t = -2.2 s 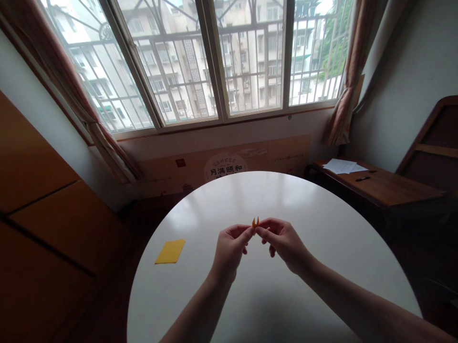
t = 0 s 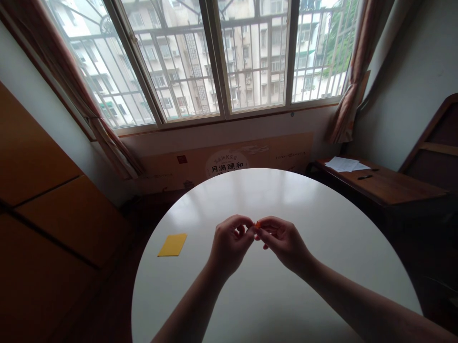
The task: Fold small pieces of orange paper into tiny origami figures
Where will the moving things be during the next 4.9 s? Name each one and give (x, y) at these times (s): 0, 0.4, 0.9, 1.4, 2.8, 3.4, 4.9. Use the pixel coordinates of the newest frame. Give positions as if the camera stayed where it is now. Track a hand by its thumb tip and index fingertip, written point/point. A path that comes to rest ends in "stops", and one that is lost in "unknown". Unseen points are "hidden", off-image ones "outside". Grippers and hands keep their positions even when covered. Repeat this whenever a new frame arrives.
left hand: (252, 229)/(254, 231) (256, 230)/(256, 231) (256, 226)/(257, 226) (254, 226)/(256, 231) (257, 224)/(258, 224) (256, 226)/(259, 221) (258, 225)/(256, 229)

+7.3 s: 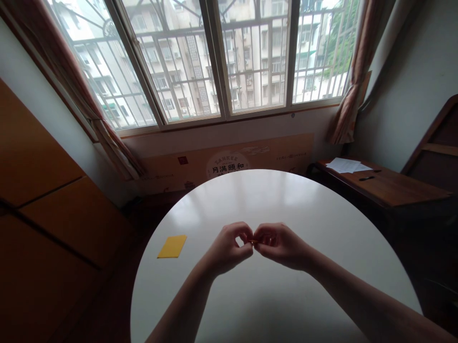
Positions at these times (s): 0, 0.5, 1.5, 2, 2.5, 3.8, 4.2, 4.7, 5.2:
tiny orange origami figure: (253, 242) (255, 239) (252, 249) (255, 227) (255, 226) (258, 240) stops
left hand: (246, 248)/(254, 245) (241, 242)/(245, 241) (244, 252)/(247, 255) (241, 220)/(238, 233) (257, 227)/(254, 231) (258, 238)/(256, 239) (254, 243)/(254, 241) (253, 236)/(255, 239) (253, 238)/(258, 240)
right hand: (258, 248)/(252, 249) (262, 243)/(258, 246) (256, 252)/(255, 254) (258, 229)/(258, 231) (261, 228)/(258, 232) (256, 242)/(259, 247) (255, 243)/(260, 246) (256, 239)/(256, 239) (257, 238)/(256, 236)

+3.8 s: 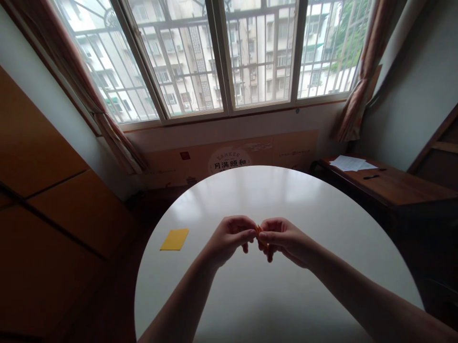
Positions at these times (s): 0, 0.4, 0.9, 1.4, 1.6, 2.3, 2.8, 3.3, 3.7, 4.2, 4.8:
tiny orange origami figure: (260, 234) (259, 233) (259, 229) (261, 231) (263, 230) (271, 225) (263, 222) (264, 220) (260, 228) stops
left hand: (260, 233)/(259, 234) (256, 238)/(256, 235) (255, 231)/(257, 234) (256, 233)/(261, 235) (256, 232)/(261, 235) (258, 233)/(263, 234) (263, 227)/(261, 226) (258, 222)/(261, 224) (257, 221)/(256, 226) (253, 220)/(257, 216) (256, 228)/(259, 230)
right hand: (258, 237)/(261, 242) (257, 237)/(262, 241) (258, 234)/(258, 234) (260, 232)/(259, 231) (262, 232)/(261, 229) (270, 220)/(271, 226) (264, 225)/(263, 221) (263, 225)/(270, 226) (267, 214)/(261, 229) (260, 231)/(264, 228) (260, 230)/(262, 225)

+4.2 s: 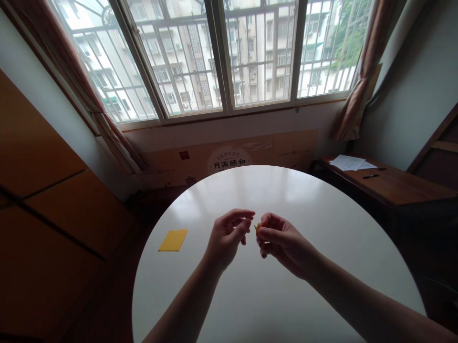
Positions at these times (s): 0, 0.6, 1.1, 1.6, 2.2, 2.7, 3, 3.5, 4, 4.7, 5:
left hand: (252, 221)/(255, 217) (254, 229)/(258, 231) (256, 232)/(254, 236) (258, 232)/(256, 236) (252, 238)/(256, 242) (254, 239)/(261, 241) (255, 240)/(262, 240) (253, 236)/(259, 235) (260, 228)/(261, 225) (253, 220)/(252, 224) (250, 216)/(251, 217)
right hand: (258, 232)/(263, 230) (258, 232)/(261, 226) (257, 236)/(260, 227) (259, 236)/(259, 229) (256, 245)/(257, 240) (259, 239)/(260, 238) (260, 238)/(260, 236) (266, 230)/(268, 232) (264, 224)/(263, 222) (259, 227)/(256, 225) (259, 223)/(257, 225)

